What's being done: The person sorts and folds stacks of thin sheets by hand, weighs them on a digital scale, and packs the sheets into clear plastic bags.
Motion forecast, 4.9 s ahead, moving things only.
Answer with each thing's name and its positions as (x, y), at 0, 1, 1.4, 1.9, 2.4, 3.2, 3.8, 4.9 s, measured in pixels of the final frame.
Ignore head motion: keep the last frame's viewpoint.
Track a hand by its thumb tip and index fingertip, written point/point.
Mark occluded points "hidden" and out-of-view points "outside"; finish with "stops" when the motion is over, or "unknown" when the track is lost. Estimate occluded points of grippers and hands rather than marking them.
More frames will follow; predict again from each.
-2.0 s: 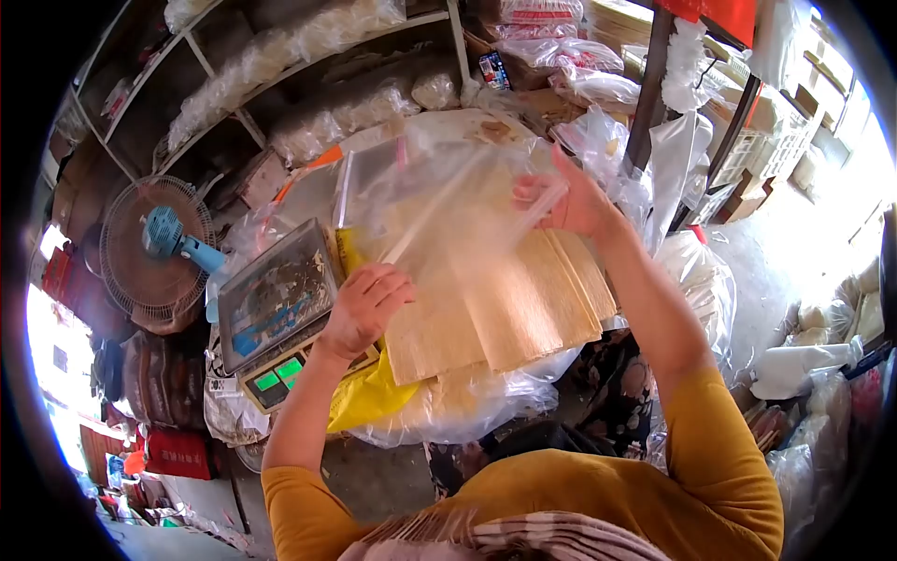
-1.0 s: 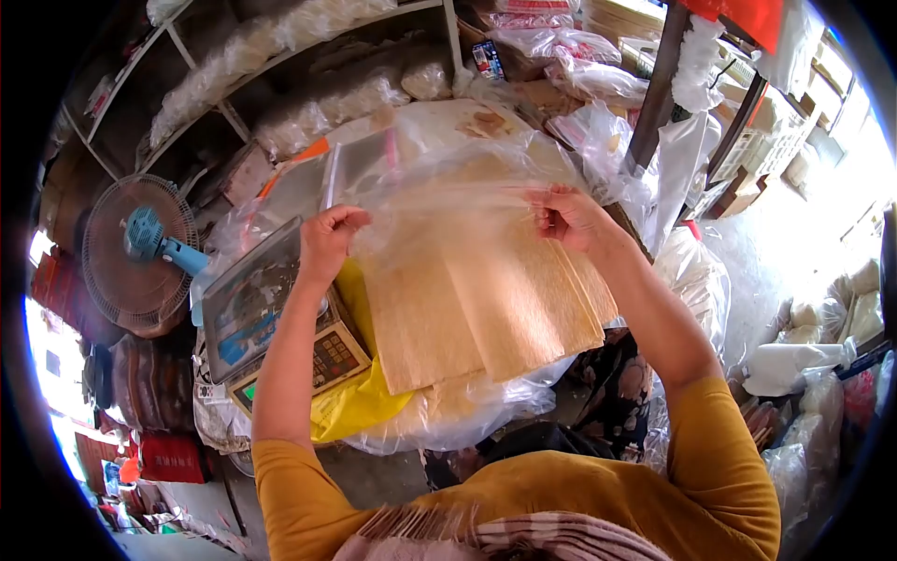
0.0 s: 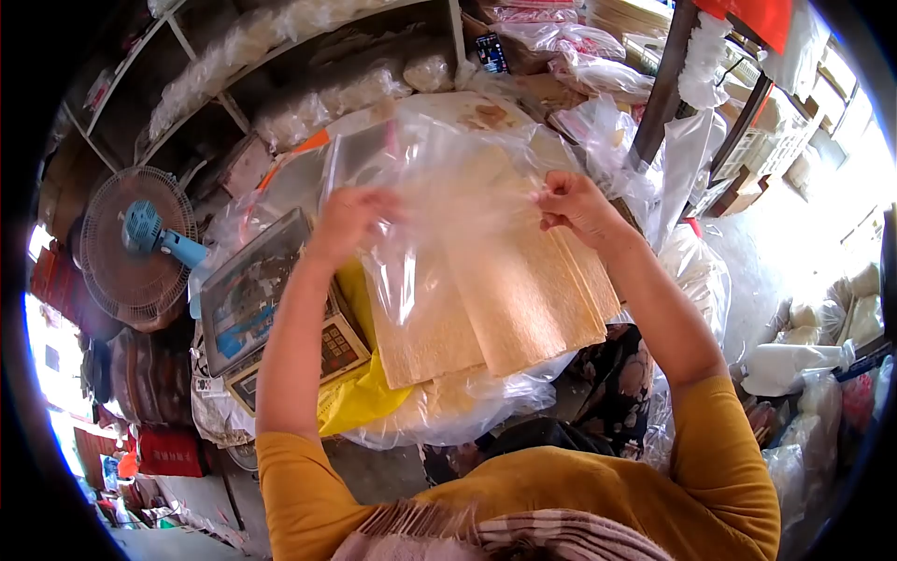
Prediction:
clear plastic bag: (451, 217) (479, 221) (464, 272) (468, 288) (489, 284) (306, 180) (453, 238) (509, 265)
folded stack of tan sheets: (526, 292) (526, 292) (526, 292) (527, 278) (551, 300) (550, 332) (588, 365) (577, 395)
left hand: (379, 197)/(388, 197) (451, 318)/(456, 311) (447, 292)/(462, 284) (458, 269)/(464, 266) (501, 292)/(507, 280) (354, 183)/(344, 178) (474, 249)/(473, 240) (545, 275)/(540, 263)
right hand: (532, 196)/(553, 202) (566, 246)/(556, 246) (527, 327)/(516, 330) (573, 270)/(585, 248) (593, 285)/(594, 248) (583, 321)/(575, 291) (624, 360)/(619, 316) (596, 365)/(582, 341)

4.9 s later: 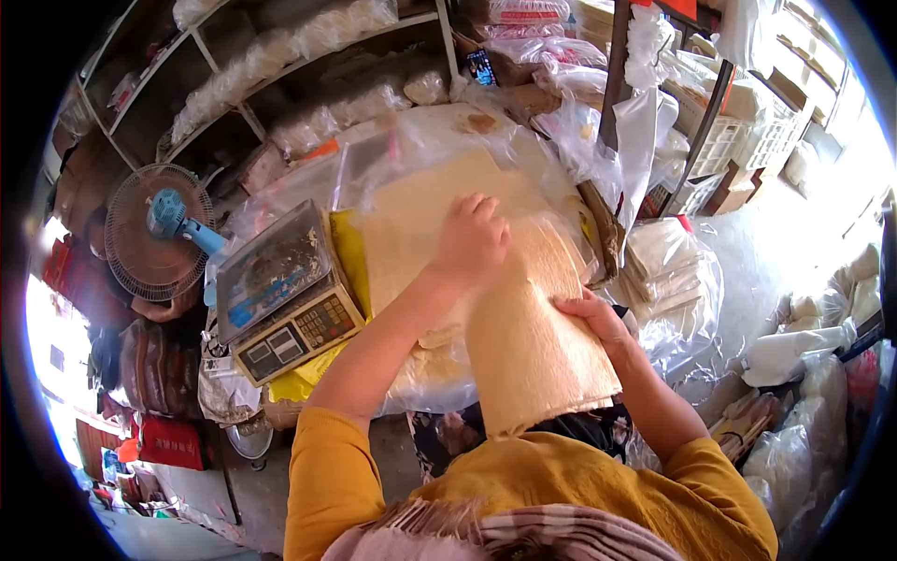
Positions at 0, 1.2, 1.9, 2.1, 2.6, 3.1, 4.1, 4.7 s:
clear plastic bag: (476, 224) (451, 265) (448, 265) (448, 266) (449, 271) (479, 271) (487, 237) (472, 219)
folded stack of tan sheets: (535, 330) (502, 333) (472, 329) (474, 320) (476, 302) (490, 280) (496, 232) (452, 215)
folded stack of tan sheets: (530, 203) (530, 203) (530, 203) (530, 203) (530, 203) (530, 203) (399, 241) (273, 114)
left hand: (507, 232)/(503, 223) (437, 334)/(451, 340) (436, 384)/(453, 362) (449, 369)/(450, 349) (465, 352)/(470, 342) (480, 378)/(488, 370) (382, 233)/(380, 223) (244, 96)/(239, 84)
right hand: (554, 304)/(542, 287) (532, 310)/(514, 308) (502, 309)/(496, 303) (511, 300)/(503, 286) (532, 344)/(527, 323) (531, 325)/(529, 311) (539, 261)/(538, 247) (478, 288)/(468, 276)

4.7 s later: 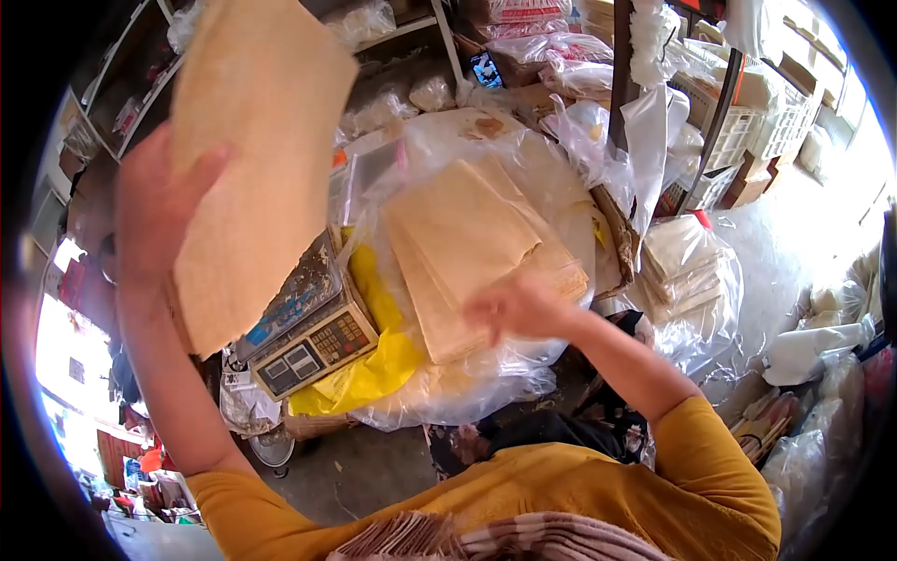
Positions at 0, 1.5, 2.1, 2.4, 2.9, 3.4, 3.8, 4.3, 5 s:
clear plastic bag: (476, 238) (476, 238) (476, 238) (463, 259) (445, 250) (431, 261) (447, 273) (457, 289) (450, 242)
folded stack of tan sheets: (252, 161) (491, 310) (608, 296) (607, 345) (538, 353) (479, 355) (484, 333) (487, 335) (463, 242)
left hand: (221, 147)/(217, 131) (412, 260)/(408, 231) (564, 369)/(547, 315) (475, 349)/(473, 330) (431, 312)/(431, 304) (408, 371)/(399, 354) (475, 384)/(470, 361) (457, 379)/(422, 358) (506, 315)/(508, 306)
right hand: (484, 310)/(475, 296) (520, 254)/(503, 243) (649, 253)/(637, 238) (636, 313)/(617, 296) (547, 307)/(537, 307) (512, 300)/(500, 304) (565, 335)/(536, 332) (537, 396)/(529, 384) (491, 287)/(491, 282)

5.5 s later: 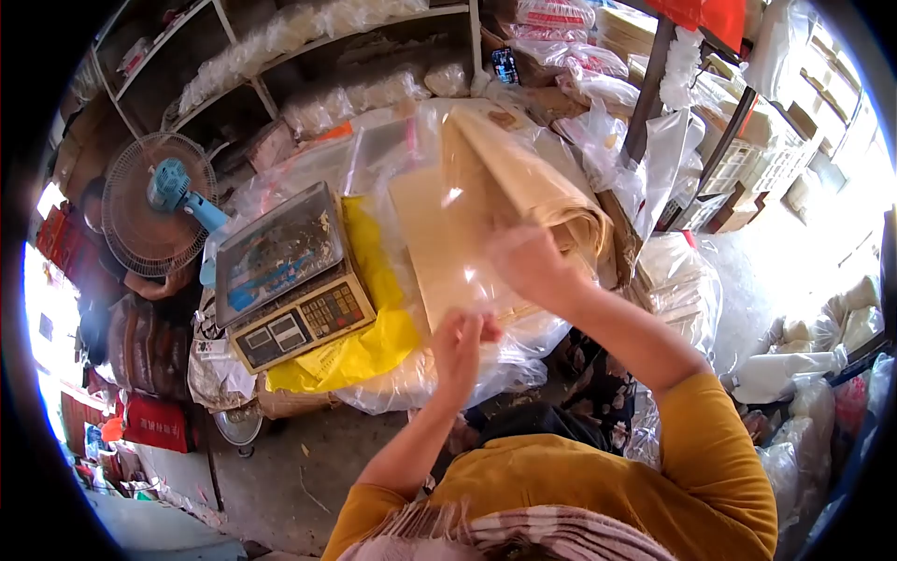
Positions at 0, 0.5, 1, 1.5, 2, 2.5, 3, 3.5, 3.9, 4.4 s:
clear plastic bag: (512, 210) (506, 241) (510, 254) (508, 235) (502, 242) (511, 237) (506, 238) (500, 233) (572, 279) (708, 304)
folded stack of tan sheets: (526, 189) (507, 221) (502, 227) (502, 227) (502, 227) (502, 227) (504, 234) (498, 234) (569, 280) (709, 303)
left hand: (476, 317)/(486, 318) (481, 341)/(491, 353) (440, 334)/(447, 343) (439, 319)/(454, 335) (424, 327)/(422, 324) (453, 320)/(451, 310) (448, 290)/(440, 286) (450, 298)/(450, 280) (496, 332)/(492, 301) (571, 372)/(567, 342)
right hand: (499, 254)/(488, 246) (507, 302)/(498, 294) (540, 324)/(551, 317) (457, 341)/(465, 330) (698, 393)/(701, 387) (597, 293)/(581, 290) (590, 251)/(596, 241) (548, 258)/(554, 219) (616, 286)/(599, 275) (736, 327)/(743, 311)

